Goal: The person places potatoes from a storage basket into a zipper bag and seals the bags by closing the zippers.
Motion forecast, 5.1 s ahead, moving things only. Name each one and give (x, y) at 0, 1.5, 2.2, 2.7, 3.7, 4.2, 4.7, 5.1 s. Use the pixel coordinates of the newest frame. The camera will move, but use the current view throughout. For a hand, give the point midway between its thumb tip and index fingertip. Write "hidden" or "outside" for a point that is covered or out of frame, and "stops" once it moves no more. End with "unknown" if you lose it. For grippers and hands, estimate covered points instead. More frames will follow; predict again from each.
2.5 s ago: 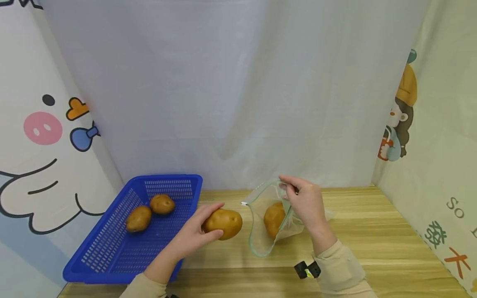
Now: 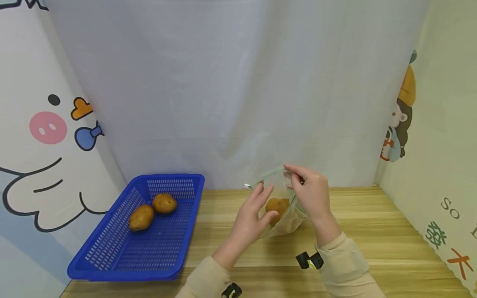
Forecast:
yellow-brown potato: (142, 218) (142, 218) (142, 218) (144, 216) (153, 214) (155, 199) (175, 182) (208, 179)
left hand: (270, 196) (171, 164) (158, 186) (157, 196) (163, 207) (163, 193) (183, 176) (214, 175)

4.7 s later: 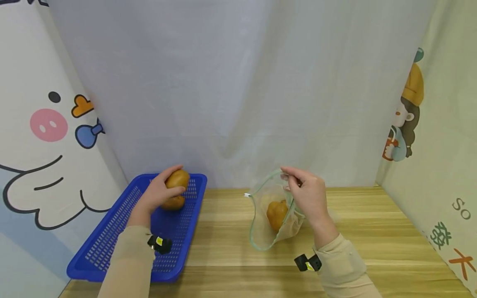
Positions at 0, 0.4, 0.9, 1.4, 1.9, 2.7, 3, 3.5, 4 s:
yellow-brown potato: (177, 180) (210, 178) (250, 196) (271, 208) (276, 209) (272, 226) stops
left hand: (184, 175) (216, 174) (255, 191) (271, 201) (272, 197) (254, 179) (225, 157) (184, 152) (171, 172)

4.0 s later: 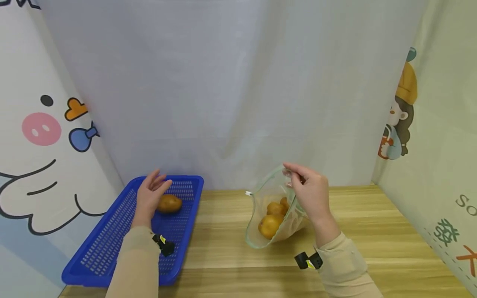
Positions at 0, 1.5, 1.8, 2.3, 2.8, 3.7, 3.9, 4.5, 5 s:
yellow-brown potato: (169, 204) (170, 203) (174, 204) (181, 204) (182, 205) (185, 216) (186, 207) (197, 172) (226, 169)
left hand: (167, 174) (172, 195) (176, 198) (180, 195) (179, 197) (187, 207) (187, 199) (195, 164) (222, 162)

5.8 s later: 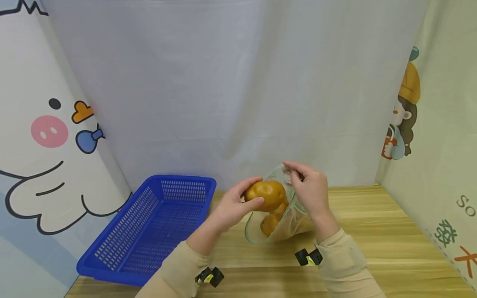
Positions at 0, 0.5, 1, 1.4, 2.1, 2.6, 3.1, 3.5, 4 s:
clear zipper bag with green seal: (286, 214) (288, 212) (284, 208) (284, 207) (284, 204) (285, 197) (282, 199) (284, 200) (283, 205)
yellow-brown potato: (270, 225) (270, 225) (270, 225) (270, 225) (278, 231) (287, 221) (281, 226) hidden hidden
yellow-brown potato: (265, 196) (273, 199) (286, 201) (286, 201) (285, 205) (285, 201) (280, 205) (281, 206) hidden
left hand: (259, 187) (265, 189) (259, 188) (247, 184) (249, 185) (242, 169) (237, 165) (245, 159) (251, 160)
right hand: (281, 165) (282, 164) (284, 163) (286, 161) (285, 151) (289, 145) (290, 151) (266, 152) (251, 159)

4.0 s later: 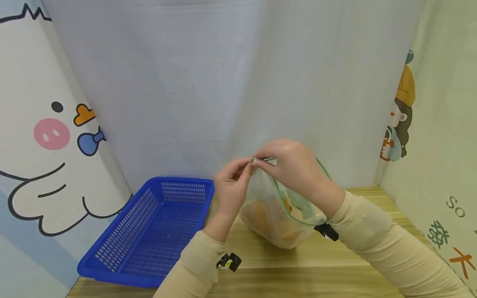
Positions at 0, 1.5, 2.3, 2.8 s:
clear zipper bag with green seal: (282, 205) (275, 200) (260, 196) (275, 231)
left hand: (250, 162) (240, 157) (210, 152) (206, 170)
right hand: (250, 161) (277, 163) (323, 161) (332, 166)

